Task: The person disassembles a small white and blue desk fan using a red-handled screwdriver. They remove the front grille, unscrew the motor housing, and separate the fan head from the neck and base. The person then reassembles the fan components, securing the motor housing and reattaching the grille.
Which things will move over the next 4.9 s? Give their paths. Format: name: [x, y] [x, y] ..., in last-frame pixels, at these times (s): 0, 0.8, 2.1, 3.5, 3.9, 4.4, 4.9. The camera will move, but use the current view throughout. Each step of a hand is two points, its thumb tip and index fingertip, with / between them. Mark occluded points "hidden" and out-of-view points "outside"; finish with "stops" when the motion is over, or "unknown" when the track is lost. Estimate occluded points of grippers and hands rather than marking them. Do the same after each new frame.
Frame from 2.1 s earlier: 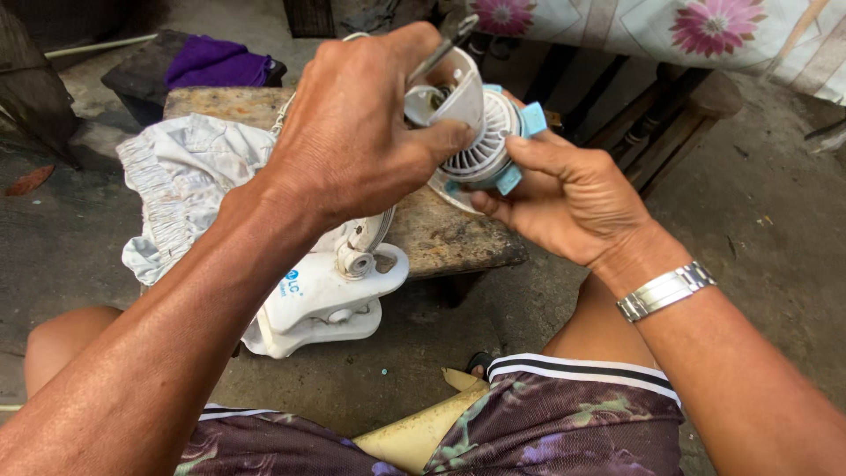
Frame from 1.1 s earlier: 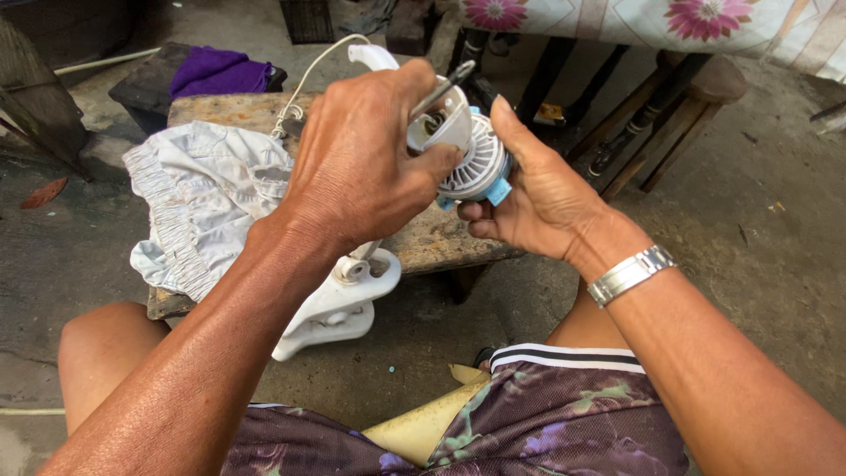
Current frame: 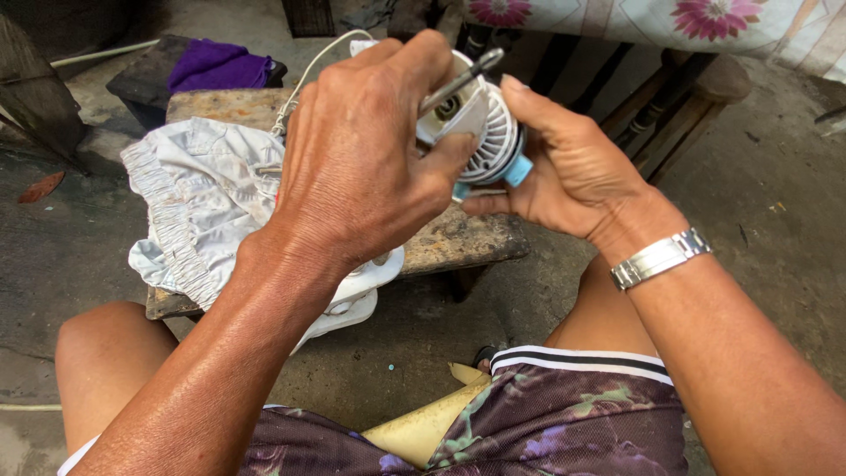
white and blue clip fan: [465, 128] [459, 79] [414, 85] [423, 87] [425, 101] [441, 73] [421, 92]
red-handled screwdriver: [447, 90] [403, 26] [348, 190] [359, 217] [345, 258] [430, 59] [403, 77]
left hand: [460, 132]/[436, 98] [465, 88]/[437, 43] [415, 66]/[409, 75] [403, 78]/[408, 83] [492, 122]/[409, 84] [482, 104]/outside [459, 110]/[390, 82]
right hand: [510, 82]/[459, 102] [537, 45]/[471, 69] [494, 129]/[477, 35] [436, 121]/[497, 37] [444, 157]/[508, 57] [491, 144]/[526, 37] [482, 135]/[497, 41]

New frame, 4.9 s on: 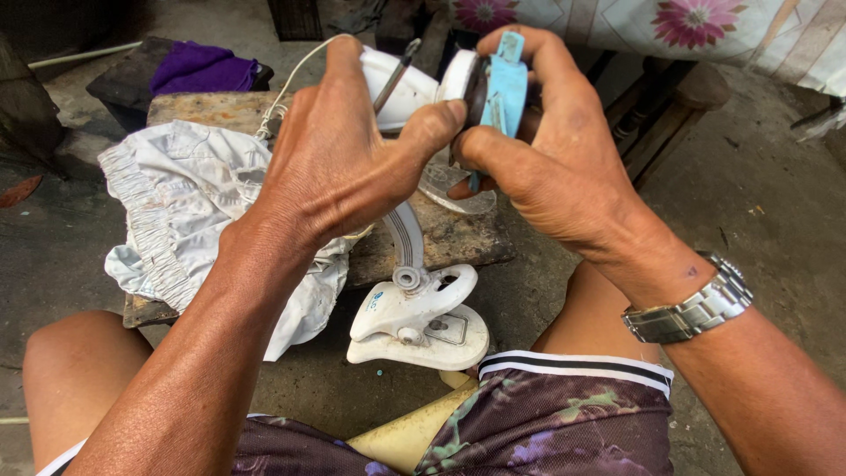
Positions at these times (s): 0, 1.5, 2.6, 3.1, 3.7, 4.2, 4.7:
white and blue clip fan: [407, 100] [400, 80] [410, 101] [414, 102] [430, 105] [427, 101] [414, 93]
red-handled screwdriver: [390, 86] [367, 46] [310, 232] [352, 58] [371, 47] [360, 50] [332, 220]
left hand: [444, 119]/[378, 90] [477, 100]/[402, 54] [420, 48]/[405, 68] [407, 36]/[395, 87] [435, 38]/[412, 90] [426, 35]/[414, 83] [407, 35]/[411, 110]
right hand: [467, 144]/[482, 52] [478, 135]/[495, 47] [482, 128]/[484, 45] [530, 100]/[478, 82] [502, 145]/[510, 38] [464, 157]/[492, 66] [446, 124]/[473, 15]

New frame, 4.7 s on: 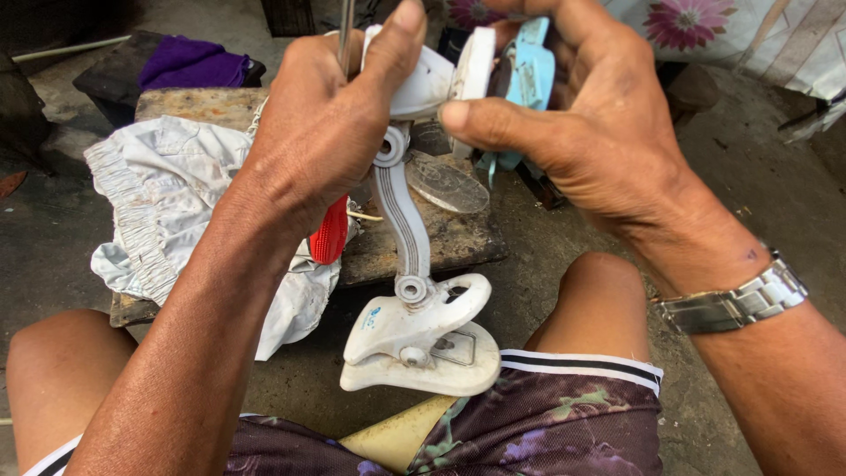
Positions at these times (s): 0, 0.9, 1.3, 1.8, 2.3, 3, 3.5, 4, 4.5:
white and blue clip fan: [415, 90] [412, 83] [386, 78] [364, 89] [366, 84] [466, 47] [459, 98] [460, 109] [428, 66]
red-handled screwdriver: [330, 218] [335, 213] [339, 200] [343, 191] [352, 192] [331, 205] [203, 134] [255, 169] [405, 10]
left hand: [409, 31]/[411, 107] [394, 8]/[424, 88] outside/[388, 99] [319, 4]/[385, 93] [320, 0]/[386, 85] outside/[447, 20] [485, 172]/[428, 80] [478, 158]/[466, 54] [501, 89]/outside
right hand: [448, 121]/[476, 12] [436, 131]/outside [436, 114]/outside [405, 131]/[446, 10] [399, 97]/outside [562, 85]/[533, 26] [563, 61]/[494, 72] [548, 42]/[467, 64] [562, 5]/[486, 34]

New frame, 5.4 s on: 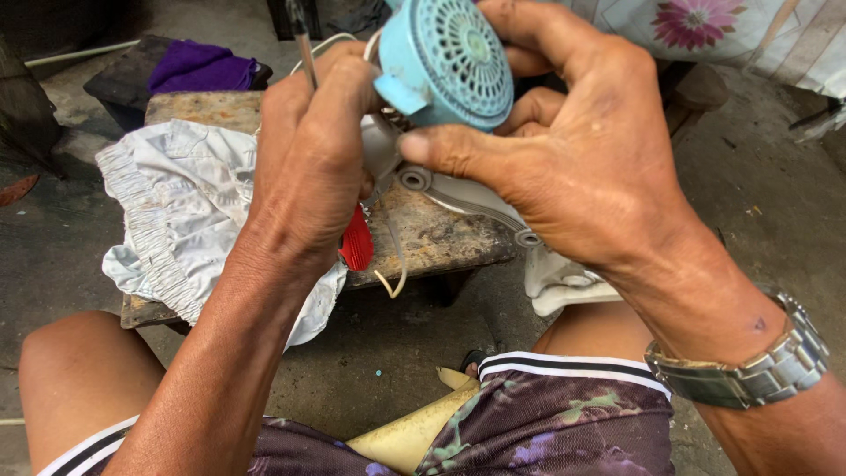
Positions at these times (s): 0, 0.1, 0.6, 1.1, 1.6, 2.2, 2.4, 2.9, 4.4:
white and blue clip fan: [386, 143] [382, 149] [387, 118] [392, 107] [417, 87] [491, 41] [494, 30] [502, 41] [619, 76]
red-handled screwdriver: [352, 225] [355, 220] [307, 218] [273, 194] [313, 152] [344, 201] [341, 214] [344, 216] [503, 35]
left hand: [360, 72]/[394, 104] [349, 75]/[398, 92] [398, 33]/[409, 91] outside/[432, 39] [448, 13]/[426, 30] [439, 118]/[455, 78] [453, 114]/[453, 110] [456, 126]/[448, 112] [476, 115]/[501, 49]
right hand: [414, 142]/[450, 11] [411, 161]/[446, 16] [458, 120]/[465, 38] [484, 110]/[457, 73] [484, 83]/[454, 66] [636, 0]/[518, 28] outside outside/[522, 0] [710, 23]/[595, 19]

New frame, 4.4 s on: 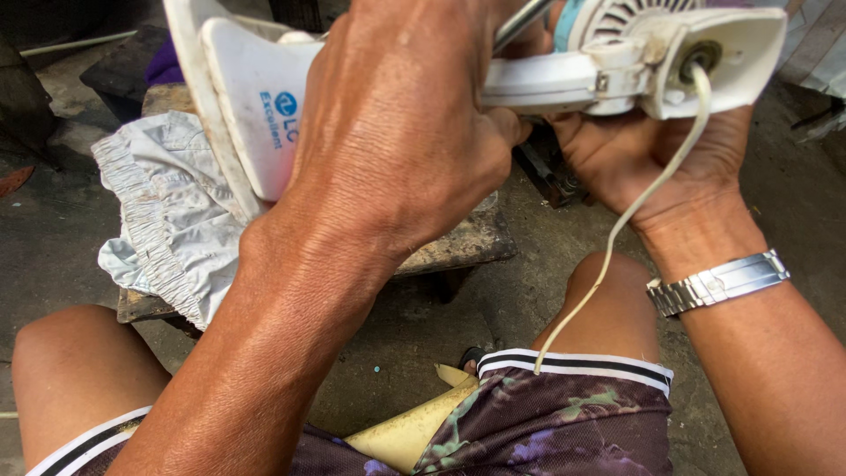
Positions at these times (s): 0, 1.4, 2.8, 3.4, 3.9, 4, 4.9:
white and blue clip fan: [634, 69] [530, 75] [529, 147] [535, 172] [522, 161] [512, 157] [508, 144]
red-handled screwdriver: [516, 24] [314, 247] [346, 242] [375, 218] [376, 236] [384, 214] [426, 178]
left hand: [485, 108]/[513, 38] [450, 147]/[434, 129] [441, 141]/[438, 161] [403, 142]/[401, 142] [397, 96]/[415, 150] [421, 101]/[420, 142] [396, 228]/[389, 218]
right hand: [732, 13]/[609, 9] [582, 65]/[534, 97] [535, 69]/[511, 130] [554, 97]/[524, 159] [530, 94]/[512, 139] [521, 91]/[505, 133] [514, 93]/[498, 117]

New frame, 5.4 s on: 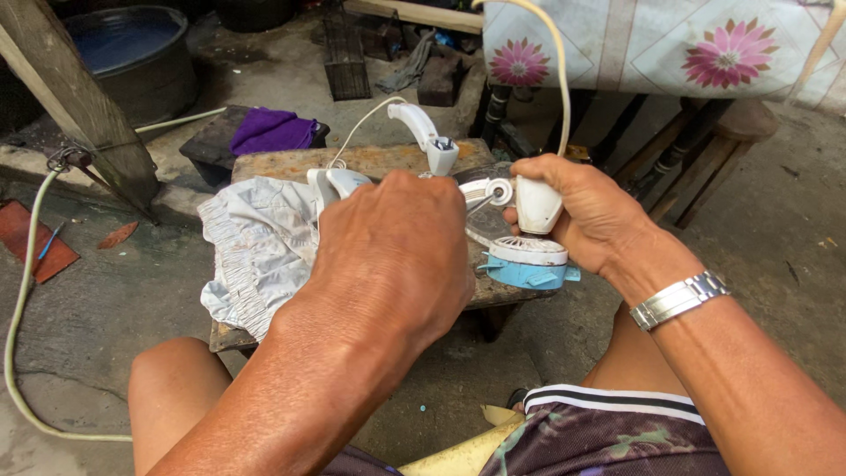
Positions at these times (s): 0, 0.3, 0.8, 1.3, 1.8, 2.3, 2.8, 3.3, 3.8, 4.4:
white and blue clip fan: [526, 198] [514, 203] [488, 219] [493, 201] [491, 198] [486, 198] [485, 199] [484, 200] [487, 197] [512, 197]
red-handled screwdriver: [472, 210] [468, 204] [411, 299] [413, 285] [409, 286] [410, 292] [419, 271] [416, 271] [414, 258] [482, 238]
left hand: [429, 262]/[429, 259] [422, 260]/[418, 262] [446, 262]/[450, 283] [435, 224]/[453, 241] [420, 263]/[419, 284] [462, 251]/[417, 287] [429, 232]/[450, 265] [412, 233]/[440, 271] [414, 224]/[435, 259] [472, 213]/[492, 225]
right hand: [522, 161]/[512, 174] [505, 163]/[499, 178] [479, 187]/[477, 191] [479, 164]/[480, 164] [477, 165]/[479, 165] [473, 165]/[476, 166] [471, 167]/[474, 166] [470, 170]/[472, 165] [475, 165]/[475, 161] [508, 165]/[503, 165]

